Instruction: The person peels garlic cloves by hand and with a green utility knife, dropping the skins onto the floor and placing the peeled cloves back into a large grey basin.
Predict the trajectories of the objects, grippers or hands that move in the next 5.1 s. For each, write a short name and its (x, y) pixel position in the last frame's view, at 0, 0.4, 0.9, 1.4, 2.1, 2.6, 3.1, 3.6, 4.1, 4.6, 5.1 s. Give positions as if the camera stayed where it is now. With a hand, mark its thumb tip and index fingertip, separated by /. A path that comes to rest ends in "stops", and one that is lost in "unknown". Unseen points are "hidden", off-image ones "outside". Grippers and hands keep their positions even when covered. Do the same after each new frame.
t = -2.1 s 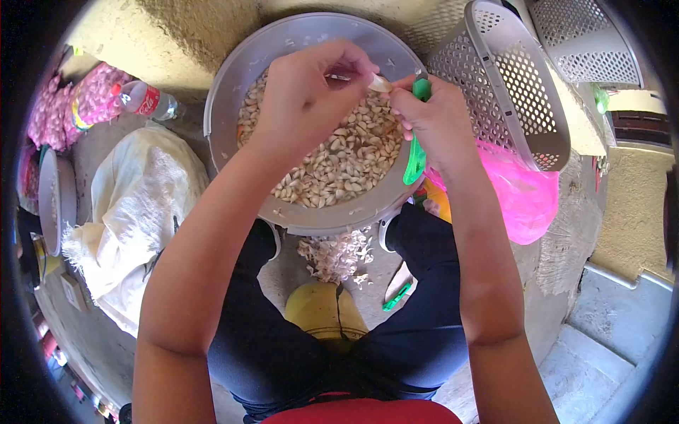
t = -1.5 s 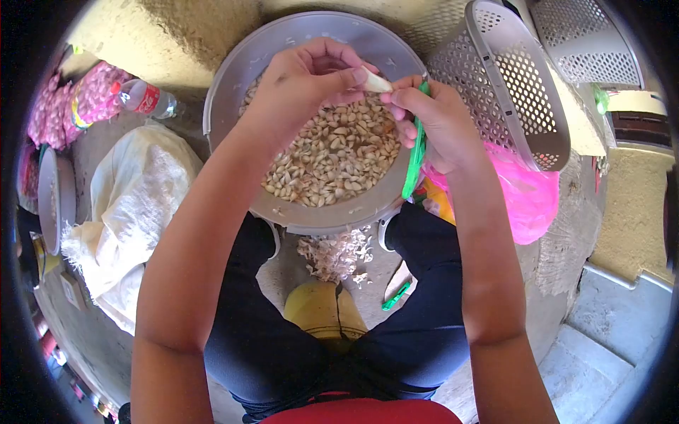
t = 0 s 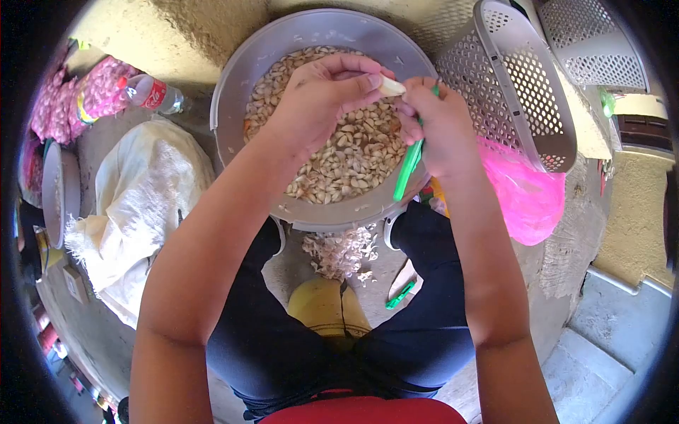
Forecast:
green utility knife: (416, 143) (416, 98) (414, 135) (406, 137) (406, 134) (405, 130) (416, 131) (422, 131) (425, 138) (420, 138) (420, 140)
pale garlic clove: (390, 87) (381, 80) (381, 73) (379, 69) (371, 75) (371, 77) (385, 78) (394, 88) (401, 86) (394, 90) (389, 96)
left hand: (376, 78)/(379, 71) (367, 69)/(368, 63) (373, 73)/(369, 56) (366, 60)/(369, 62) (364, 76)/(357, 67) (362, 80)/(353, 75) (376, 82)/(380, 65) (368, 96)/(365, 89) (378, 101)/(378, 90) (376, 100)/(372, 94) (370, 81)/(367, 76)
right hand: (402, 92)/(402, 100) (386, 88)/(400, 84) (390, 71)/(383, 70) (387, 73)/(385, 72) (368, 90)/(379, 80) (370, 97)/(378, 82) (378, 93)/(382, 78) (385, 99)/(385, 88) (397, 91)/(388, 90) (387, 93)/(381, 94) (385, 97)/(378, 98)

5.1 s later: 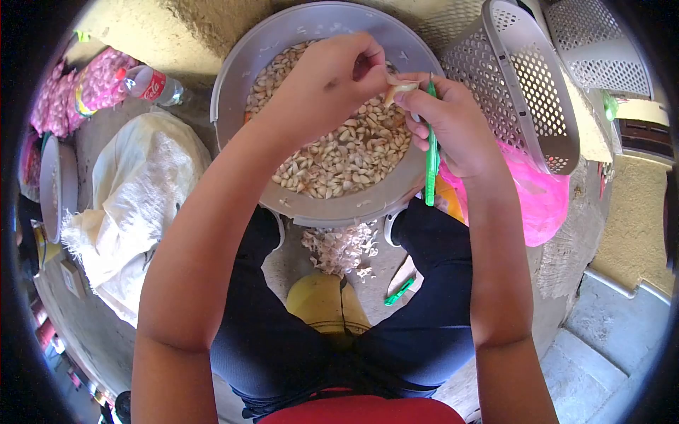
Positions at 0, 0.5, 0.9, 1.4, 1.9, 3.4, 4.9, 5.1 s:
pale garlic clove: (401, 91) (398, 99) (392, 80) (391, 84) (392, 78) (404, 73) (399, 80) (398, 80)
papery garlic skin: hidden hidden hidden (372, 102) (368, 98) (374, 89) (359, 95) (361, 94)
left hand: (383, 75)/(379, 69) (389, 91)/(387, 86) (378, 73)/(372, 71) (389, 77)/(383, 77) (371, 69)/(372, 77) (384, 58)/(390, 66) (383, 69)/(379, 72) (378, 64)/(380, 70)
right hand: (398, 92)/(389, 93) (390, 107)/(392, 109) (390, 95)/(386, 93) (393, 90)/(392, 93) (398, 90)/(391, 83) (396, 82)/(393, 70) (391, 97)/(398, 75) (388, 97)/(398, 79)

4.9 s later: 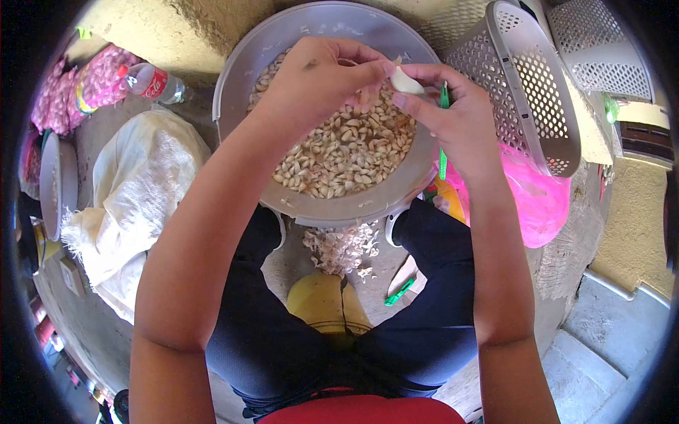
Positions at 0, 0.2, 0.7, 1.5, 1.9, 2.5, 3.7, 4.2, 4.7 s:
green utility knife: (443, 129) (439, 132) (431, 138) (447, 104) (439, 106) (417, 112) (432, 150) stops
pale garlic clove: (405, 82) (404, 81) (400, 80) (390, 77) (394, 76) (396, 60) (402, 77) (406, 73) (401, 85)
papery garlic skin: (366, 95) (367, 95) (365, 90) (361, 82) (367, 85) (372, 78) (386, 47) (393, 46) (396, 60)
left hand: (391, 71)/(385, 73) (386, 66)/(386, 71) (385, 63)/(384, 70) (383, 57)/(388, 70) (386, 58)/(387, 70) (372, 54)/(387, 59) (380, 68)/(377, 64) (391, 77)/(386, 60) (378, 84)/(375, 71)
right hand: (398, 99)/(405, 77) (395, 98)/(404, 81) (390, 96)/(395, 83) (406, 90)/(409, 77) (412, 89)/(416, 80) (387, 102)/(394, 90) (426, 77)/(407, 82) (432, 76)/(409, 82) (421, 82)/(401, 89)

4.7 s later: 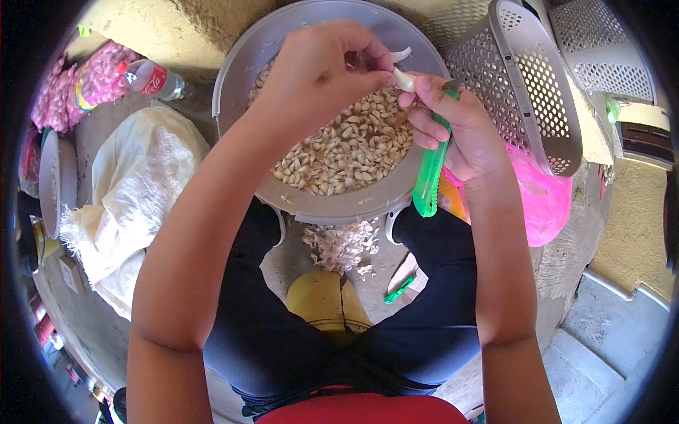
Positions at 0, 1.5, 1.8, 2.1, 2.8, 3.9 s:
green utility knife: (436, 148) (503, 123) (507, 131) (441, 157) (368, 210) (406, 235)
pale garlic clove: (404, 81) (520, 58) hidden hidden hidden hidden
papery garlic skin: (399, 55) (383, 76) (391, 90) (397, 106) hidden hidden
left hand: (381, 79)/(378, 66) (375, 84)/(367, 73) (387, 94)/(380, 80) (395, 104)/(392, 88) (342, 125)/(347, 114) (297, 116)/(294, 111)
right hand: (425, 78)/(404, 85) (534, 65)/(517, 56) (530, 79)/(510, 72) (407, 94)/(401, 103) (360, 217)/(360, 214) (381, 218)/(388, 201)

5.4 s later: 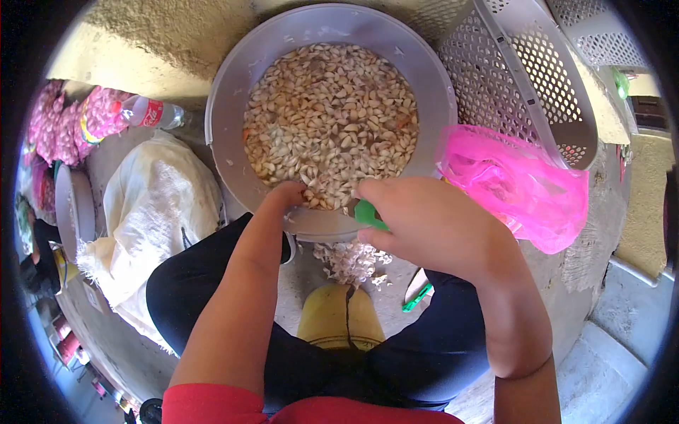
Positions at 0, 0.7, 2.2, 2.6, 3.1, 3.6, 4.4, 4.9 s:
green utility knife: (368, 214) (428, 150) (394, 116) (400, 114) (396, 117) (408, 116) (401, 117) (414, 108)
handful of garlic cloves: hidden (336, 120) (285, 35) (289, 34) (289, 39) (281, 27) (311, 59) (294, 39)
orange-tan garlic clove: hidden hidden (349, 30) (353, 34) (351, 36) (378, 31) (354, 60) (366, 35)
left hand: (301, 200)/(305, 190) (332, 108)/(354, 97) (326, 33)/(326, 19) (332, 33)/(324, 23) (324, 32)/(318, 22) (329, 20)/(330, 20) (334, 65)/(329, 52) (340, 42)/(344, 32)
right hand: (372, 234)/(380, 212) (394, 119)/(402, 107) (382, 33)/(360, 36) (377, 38)/(351, 32) (369, 43)/(348, 37) (399, 23)/(361, 34) (365, 49)/(353, 70) (387, 22)/(353, 33)

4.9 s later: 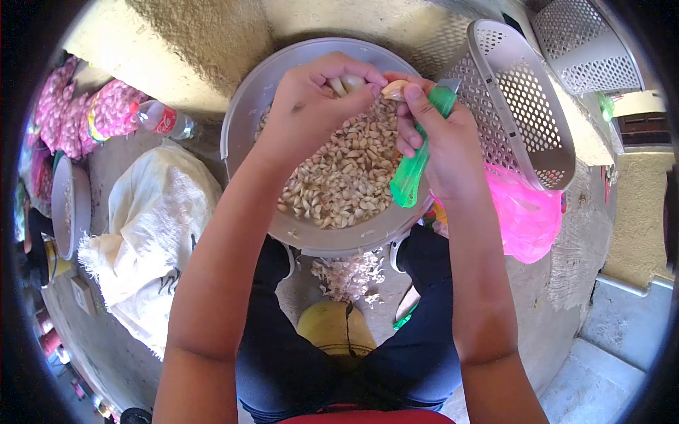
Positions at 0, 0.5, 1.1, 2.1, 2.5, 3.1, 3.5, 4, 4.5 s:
green utility knife: (423, 144) (424, 147) (415, 152) (413, 155) (411, 157) (420, 159) (422, 159) (420, 154) (423, 153)
handful of garlic cloves: (344, 85) (346, 95) (332, 85) (352, 112) (341, 99) (341, 104) (344, 113) (341, 105) (351, 117)
orange-tan garlic clove: (395, 90) (394, 97) (381, 110) (383, 113) (376, 117) (385, 119) (388, 122) (382, 113) (383, 116)
left hand: (377, 93)/(379, 85) (374, 107)/(372, 96) (356, 91)/(349, 89) (375, 121)/(367, 114) (366, 106)/(356, 105) (368, 118)/(373, 110) (367, 129)/(370, 119) (363, 120)/(361, 110) (370, 127)/(371, 114)
right hand: (412, 84)/(385, 87) (408, 89)/(392, 97) (390, 103)/(375, 109) (385, 111)/(371, 105) (384, 118)/(371, 111) (395, 109)/(380, 125) (395, 107)/(385, 133) (390, 104)/(383, 122) (388, 105)/(389, 125)

